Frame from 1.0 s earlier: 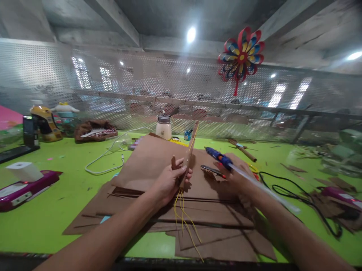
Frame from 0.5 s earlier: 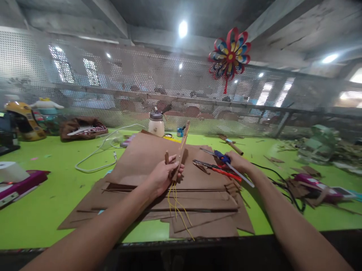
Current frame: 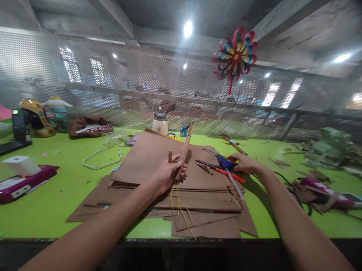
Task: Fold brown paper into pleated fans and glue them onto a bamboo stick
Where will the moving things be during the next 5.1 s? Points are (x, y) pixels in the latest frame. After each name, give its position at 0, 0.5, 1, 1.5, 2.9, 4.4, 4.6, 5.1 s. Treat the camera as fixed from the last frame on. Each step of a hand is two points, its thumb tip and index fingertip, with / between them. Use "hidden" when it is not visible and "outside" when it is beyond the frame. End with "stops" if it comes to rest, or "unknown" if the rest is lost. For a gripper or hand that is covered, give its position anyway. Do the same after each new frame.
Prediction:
blue hot glue gun: (226, 163) (239, 168) stops
small pleated brown paper fan: (205, 168) (205, 168) (201, 164) (202, 158) (199, 158) (198, 156) (198, 158) (190, 158)
right hand: (237, 168)/(228, 161) (207, 163)/(207, 168) (206, 169)/(209, 171) (205, 162)/(207, 161) (199, 161)/(202, 163) (204, 161)/(203, 160) (201, 162)/(201, 162) (199, 161)/(199, 163)

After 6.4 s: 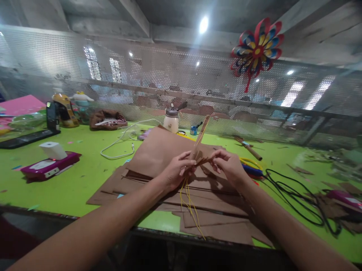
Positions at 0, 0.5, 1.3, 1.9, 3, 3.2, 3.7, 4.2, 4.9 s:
brown paper-wrapped stick with pleated end and yellow strings: (195, 151) (194, 151) (202, 154) (202, 155) (202, 157) stops
small pleated brown paper fan: (205, 160) (207, 157) (213, 152) (214, 152) (212, 152) (212, 152) (212, 153) (210, 153) (208, 152)
left hand: (196, 164)/(199, 153) (199, 167)/(197, 153) (200, 169)/(205, 159) (201, 167)/(205, 158) (203, 165)/(207, 162) (204, 165)/(206, 161) (205, 164)/(206, 163) stops
right hand: (212, 160)/(213, 159) (201, 166)/(201, 160) (207, 156)/(206, 159) (209, 158)/(207, 157) (207, 159)/(205, 161) (206, 159)/(204, 160) (205, 159)/(204, 161) (206, 159)/(206, 161) (206, 159)/(208, 163)

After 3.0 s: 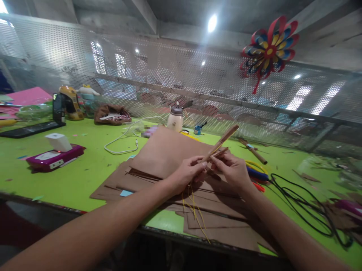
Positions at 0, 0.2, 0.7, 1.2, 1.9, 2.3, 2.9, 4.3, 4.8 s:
brown paper-wrapped stick with pleated end and yellow strings: (208, 157) (208, 156) (209, 156) (210, 157) (210, 157) (207, 154) (205, 149) (217, 156) (219, 154)
small pleated brown paper fan: (219, 153) (219, 153) (218, 153) (217, 154) (215, 153) (207, 152) (204, 145) (212, 149) (214, 149)
left hand: (209, 165)/(213, 163) (210, 166)/(211, 162) (211, 164)/(211, 164) (209, 164)/(211, 163) (209, 163)/(211, 163) (206, 160)/(208, 160) (202, 157)/(203, 158) (207, 158)/(213, 164) (211, 163)/(213, 165)
right hand: (214, 159)/(211, 161) (212, 160)/(210, 160) (211, 159)/(210, 162) (212, 159)/(211, 161) (212, 159)/(214, 164) (215, 159)/(215, 164) (218, 158)/(217, 163) (221, 153)/(217, 156) (224, 154)/(216, 153)

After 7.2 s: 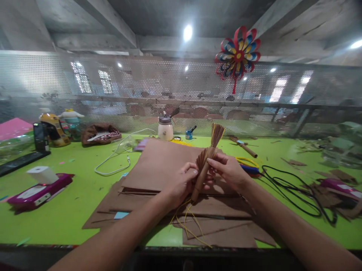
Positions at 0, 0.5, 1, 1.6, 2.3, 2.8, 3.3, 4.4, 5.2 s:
brown paper-wrapped stick with pleated end and yellow strings: (207, 164) (206, 166) (208, 166) (206, 160) (208, 163) (209, 163) (203, 162) (199, 157) (207, 163)
small pleated brown paper fan: (202, 159) (202, 160) (204, 160) (204, 160) (207, 161) (208, 162) hidden (194, 154) (203, 157)
left hand: (200, 170)/(199, 171) (202, 171)/(203, 172) (204, 172)/(208, 173) (204, 172)/(203, 167) (204, 176)/(205, 169) (204, 176)/(205, 171) (200, 172)/(200, 168) (199, 170)/(197, 168) (207, 176)/(209, 178)
right hand: (210, 162)/(207, 164) (210, 162)/(205, 161) (210, 162)/(205, 160) (213, 161)/(215, 155) (215, 160)/(215, 161) (214, 160)/(214, 162) (218, 156)/(217, 154) (206, 164)/(205, 167) (213, 158)/(211, 159)

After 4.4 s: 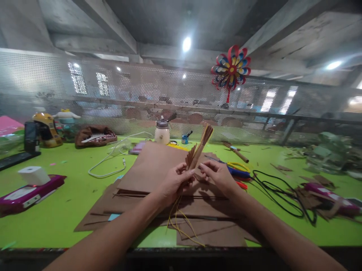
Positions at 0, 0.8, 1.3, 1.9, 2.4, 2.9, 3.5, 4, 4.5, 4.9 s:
blue hot glue gun: (233, 170) (233, 170) (233, 170) (233, 170) (233, 170) (233, 170) (233, 170) (224, 170) (227, 165) hidden
brown paper-wrapped stick with pleated end and yellow strings: (195, 160) (202, 166) (190, 161) (181, 159) (182, 162) (182, 159) (180, 158) (180, 157) (180, 160) (178, 161)
small pleated brown paper fan: (190, 157) (199, 160) (188, 156) (180, 154) (181, 156) (181, 153) (177, 152) (178, 152) (177, 156) (176, 158)
left hand: (194, 172)/(192, 171) (201, 178)/(204, 181) (193, 169)/(194, 174) (187, 165)/(186, 169) (187, 166)/(187, 168) (188, 166)/(188, 169) (187, 165)/(184, 168) (187, 165)/(185, 168) (184, 166)/(183, 169) (183, 167)/(183, 170)
right hand: (201, 167)/(200, 170) (207, 161)/(205, 163) (200, 170)/(199, 174) (213, 160)/(215, 164) (204, 183)/(205, 183) (206, 178)/(209, 181) (238, 168)/(238, 169) (237, 171)/(232, 167) (236, 168)/(234, 164) (216, 155)/(210, 161)

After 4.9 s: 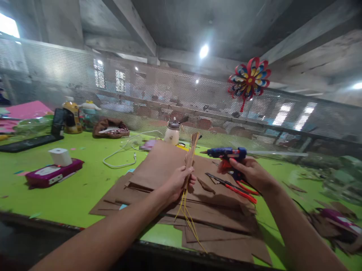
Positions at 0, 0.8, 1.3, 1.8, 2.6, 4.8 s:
blue hot glue gun: (229, 154) (221, 164) (222, 165) (219, 165) (219, 165) hidden
right hand: (231, 162)/(222, 167) (220, 170)/(217, 179) (220, 169)/(217, 180) stops

